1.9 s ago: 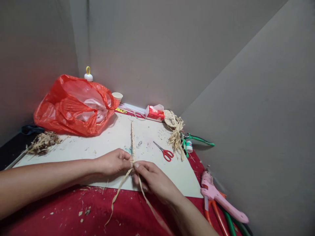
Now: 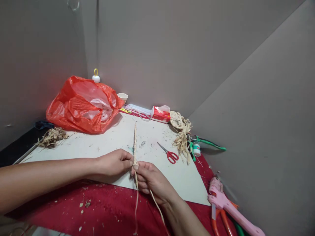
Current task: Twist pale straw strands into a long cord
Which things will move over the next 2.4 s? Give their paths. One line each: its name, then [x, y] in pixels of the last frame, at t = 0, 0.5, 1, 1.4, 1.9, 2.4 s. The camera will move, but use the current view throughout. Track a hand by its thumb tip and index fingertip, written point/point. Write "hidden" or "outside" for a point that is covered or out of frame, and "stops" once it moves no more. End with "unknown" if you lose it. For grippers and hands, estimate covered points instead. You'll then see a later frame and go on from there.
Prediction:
left hand: [136, 166]/[133, 174] [138, 166]/[136, 176] [138, 166]/[134, 174] [144, 167]/[137, 174] [146, 170]/[140, 175] [149, 167]/[141, 174]
right hand: [133, 165]/[135, 173] [134, 166]/[134, 177] [138, 167]/[138, 178] [134, 173]/[131, 185] [135, 188]/[133, 193] [216, 142]/[215, 151]

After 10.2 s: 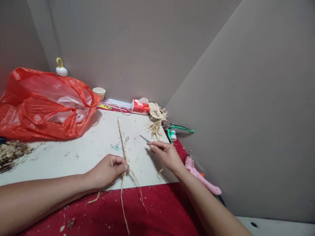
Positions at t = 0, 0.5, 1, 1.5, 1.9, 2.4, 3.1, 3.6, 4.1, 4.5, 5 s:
long pale straw strand: [168, 175] [155, 190] [137, 177] hidden hidden hidden hidden hidden hidden hidden hidden
pale straw strand: [161, 170] [147, 157] stops
left hand: [132, 166]/[128, 174] [132, 166]/[127, 173] [130, 167]/[127, 175] [131, 166]/[126, 176] [131, 165]/[125, 177] [130, 164]/[125, 175] [130, 165]/[125, 176] [129, 166]/[124, 177] [129, 168]/[127, 177] [122, 171]/[124, 180] [119, 176]/[122, 175]
right hand: [151, 145]/[148, 144] [141, 165]/[141, 168] [132, 172]/[134, 172] [134, 171]/[132, 170] [132, 170]/[131, 169] [132, 169]/[131, 171] [127, 172]/[122, 173] [130, 172]/[131, 180] [131, 170]/[132, 181] [127, 167]/[128, 179] [123, 168]/[128, 182]

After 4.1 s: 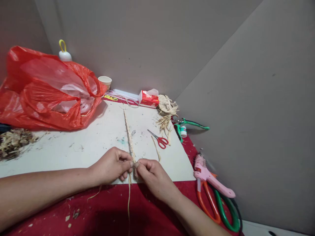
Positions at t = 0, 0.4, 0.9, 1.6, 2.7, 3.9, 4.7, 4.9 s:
left hand: [136, 164]/[133, 172] [128, 166]/[130, 176] [125, 171]/[128, 170] [127, 178]/[131, 177] [131, 164]/[131, 174] [134, 164]/[130, 173] [136, 165]/[132, 174] [137, 164]/[132, 173]
right hand: [137, 166]/[139, 177] [133, 162]/[134, 175] [129, 164]/[135, 178] [128, 165]/[134, 179] [132, 166]/[135, 178] [135, 164]/[141, 176] [130, 185]/[129, 186] [133, 208]/[142, 215]

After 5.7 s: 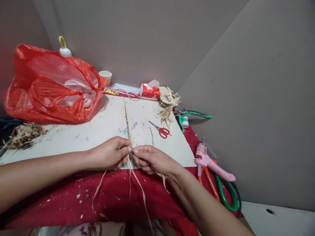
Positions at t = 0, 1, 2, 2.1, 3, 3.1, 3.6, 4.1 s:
left hand: [134, 151]/[128, 160] [131, 158]/[131, 165] [132, 153]/[127, 163] [130, 153]/[128, 164] [131, 155]/[129, 161] [131, 154]/[126, 163] [135, 155]/[131, 165] [137, 155]/[136, 163]
right hand: [132, 149]/[139, 162] [126, 155]/[137, 166] [127, 153]/[133, 162] [129, 152]/[131, 162] [130, 157]/[136, 168] [134, 157]/[139, 167] [131, 163]/[131, 174] [133, 186]/[137, 198]

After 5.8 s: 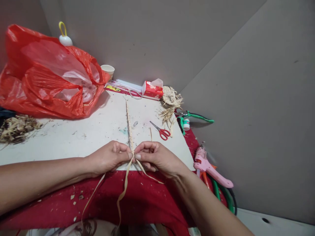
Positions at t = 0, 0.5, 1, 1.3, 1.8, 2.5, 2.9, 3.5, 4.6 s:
braided pale straw cord: [131, 140] [129, 139] [129, 140] [129, 141] [130, 140] [128, 139] [126, 139] stops
pale straw strand: [152, 138] [155, 148] [151, 207] [140, 204] [131, 201] [110, 198] hidden hidden hidden
left hand: [137, 157]/[133, 163] [135, 156]/[133, 163] [134, 156]/[133, 164] [135, 156]/[133, 165] [135, 156]/[134, 166] [131, 157]/[130, 166] [126, 159]/[128, 169] [123, 165]/[126, 170] [124, 161]/[125, 169]
right hand: [137, 155]/[138, 155] [152, 134]/[152, 137] [139, 167]/[144, 174] [135, 162]/[138, 168] [133, 162]/[137, 169] [131, 154]/[135, 169] [127, 156]/[128, 166] [125, 160]/[134, 171] [126, 161]/[130, 171]

